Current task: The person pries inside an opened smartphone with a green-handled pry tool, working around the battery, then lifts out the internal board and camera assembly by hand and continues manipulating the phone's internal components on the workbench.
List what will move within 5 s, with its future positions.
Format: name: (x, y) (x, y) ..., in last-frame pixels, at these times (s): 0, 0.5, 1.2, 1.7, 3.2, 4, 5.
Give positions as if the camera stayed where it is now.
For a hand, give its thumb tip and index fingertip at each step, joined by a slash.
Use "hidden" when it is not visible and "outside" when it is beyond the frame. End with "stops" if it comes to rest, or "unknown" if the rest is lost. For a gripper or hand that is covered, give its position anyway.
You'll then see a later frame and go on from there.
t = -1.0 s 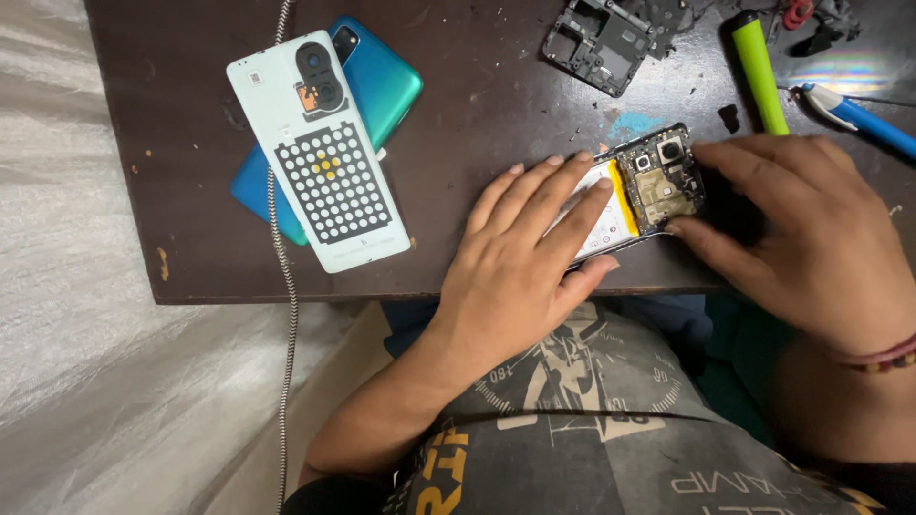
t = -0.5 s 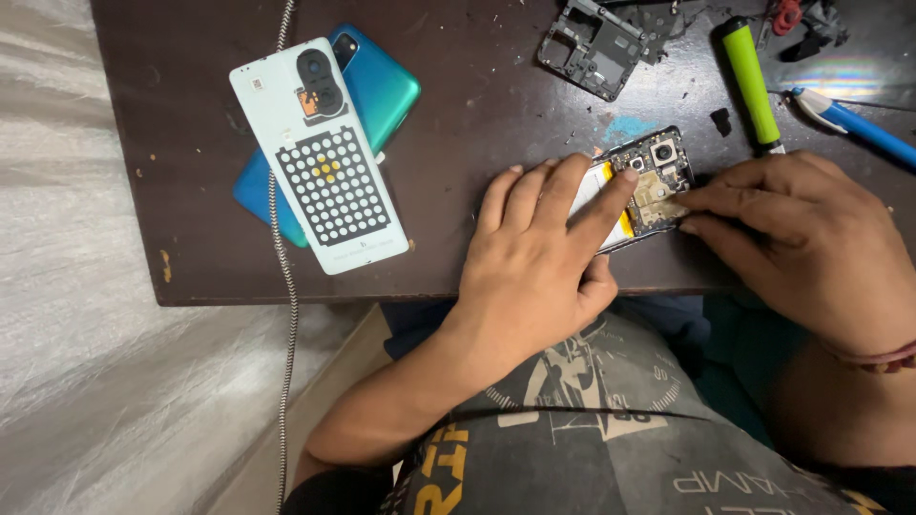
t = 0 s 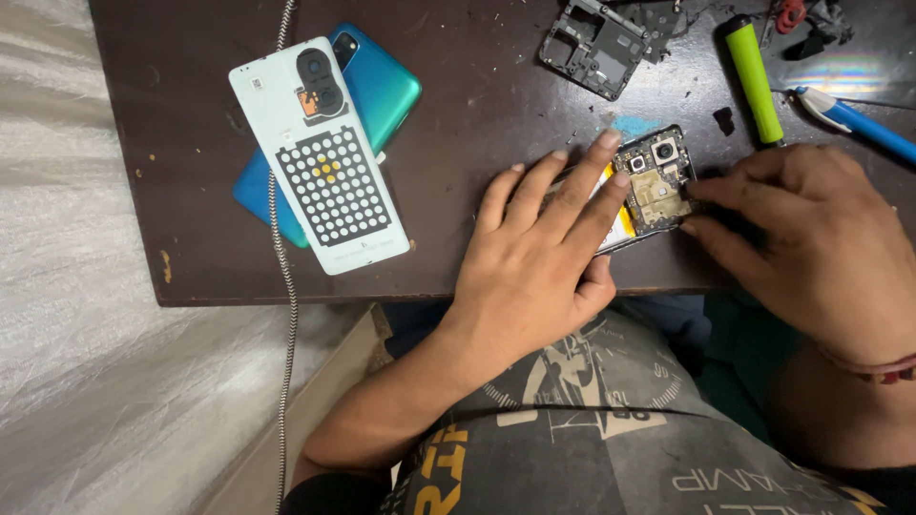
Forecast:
right hand: (697, 227)/(702, 185) (699, 236)/(698, 195) (701, 233)/(708, 193) (726, 227)/(722, 197) (689, 226)/(698, 196) (698, 220)/(699, 203) (633, 234)/(668, 188)

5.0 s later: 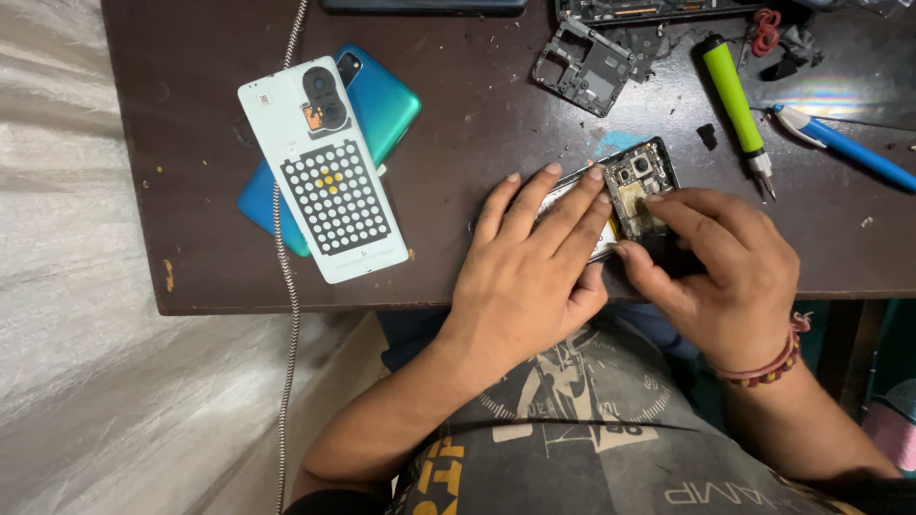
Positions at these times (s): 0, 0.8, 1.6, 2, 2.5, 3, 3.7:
right hand: (623, 245)/(655, 201) (633, 248)/(665, 205) (623, 244)/(638, 184) (629, 246)/(641, 186) (636, 247)/(652, 189) (643, 246)/(658, 190) (646, 243)/(661, 189)

